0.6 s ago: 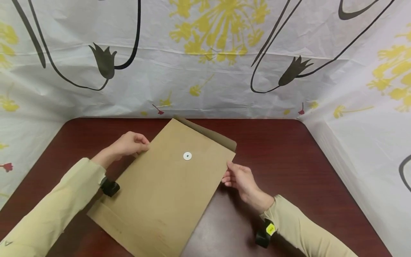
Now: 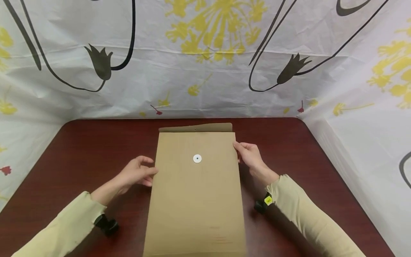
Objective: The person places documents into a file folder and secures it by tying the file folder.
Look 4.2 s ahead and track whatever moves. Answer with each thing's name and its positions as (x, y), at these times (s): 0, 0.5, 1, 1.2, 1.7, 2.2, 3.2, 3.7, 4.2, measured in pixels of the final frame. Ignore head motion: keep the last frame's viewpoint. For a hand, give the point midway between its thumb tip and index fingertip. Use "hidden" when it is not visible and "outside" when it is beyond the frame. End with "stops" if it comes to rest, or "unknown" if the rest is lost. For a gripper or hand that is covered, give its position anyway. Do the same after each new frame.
left hand: (160, 166) (164, 162) (168, 140) (170, 137) (171, 142) stops
right hand: (239, 148) (237, 149) (233, 147) (233, 138) (229, 138) (231, 140) (228, 141) (221, 136) (193, 146)

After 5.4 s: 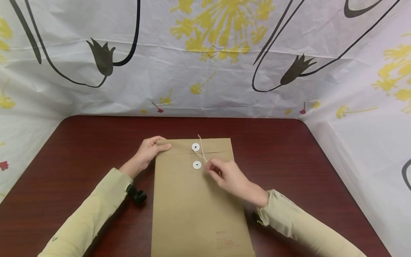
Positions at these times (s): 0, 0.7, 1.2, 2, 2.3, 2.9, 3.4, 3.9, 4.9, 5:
brown string-tie file envelope: (199, 193) (199, 193) (197, 192) (195, 191) (195, 189) (195, 181) (198, 175) (203, 175) (209, 181) (209, 181)
left hand: (174, 144) (173, 144) (171, 143) (168, 143) (167, 141) (159, 136) (152, 140) (146, 156) (151, 204) (152, 206)
right hand: (211, 169) (231, 196) (240, 202) (249, 242) (247, 231) (250, 221) (261, 192) (267, 169) (256, 149) (255, 149)

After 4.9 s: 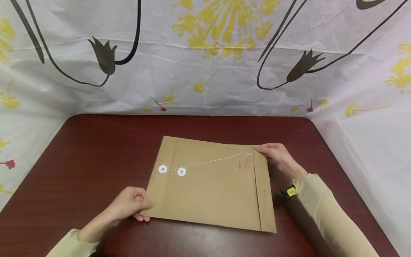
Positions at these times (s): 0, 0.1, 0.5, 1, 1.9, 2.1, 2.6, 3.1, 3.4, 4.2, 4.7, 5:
left hand: (152, 204) (153, 206) (155, 206) (158, 201) (166, 206) stops
right hand: (260, 149) (259, 149) (256, 150) (255, 151) (224, 157) (205, 165) (202, 176) (194, 183) (195, 182) (178, 188) (170, 184) (167, 183)

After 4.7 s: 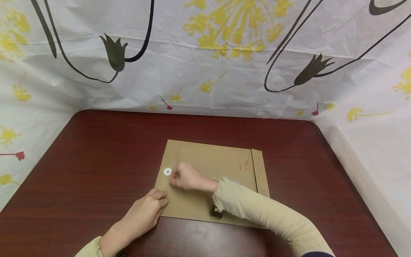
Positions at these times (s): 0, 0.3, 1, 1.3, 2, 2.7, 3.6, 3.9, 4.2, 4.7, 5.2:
left hand: (170, 204) (170, 204) (169, 205) (169, 205) (169, 205) (169, 204) (170, 204) (170, 204) (171, 199) (177, 162) (179, 164)
right hand: (175, 182) (172, 181) (169, 174) (170, 171) (171, 161) (182, 142) (198, 144) (196, 142) (187, 144) stops

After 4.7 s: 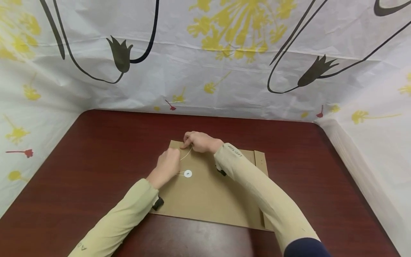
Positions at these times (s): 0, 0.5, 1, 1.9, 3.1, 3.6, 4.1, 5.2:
left hand: (180, 162) (181, 163) (181, 164) (204, 173) (217, 179) (216, 176) (215, 177) (206, 183)

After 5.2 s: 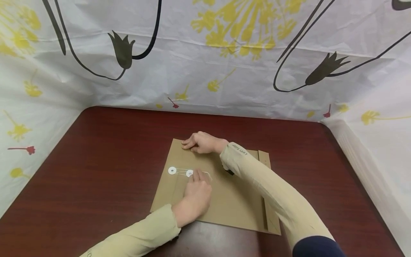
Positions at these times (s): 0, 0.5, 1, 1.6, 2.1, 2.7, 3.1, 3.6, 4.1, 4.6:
left hand: (209, 183) (210, 185) (214, 181) (211, 180) (207, 183) (196, 185) (185, 181) (181, 180) (181, 179) (181, 177)
right hand: (189, 148) (189, 148) (190, 148) (189, 148) (189, 148) (189, 149) (189, 149) (189, 148) (188, 164) (186, 177)

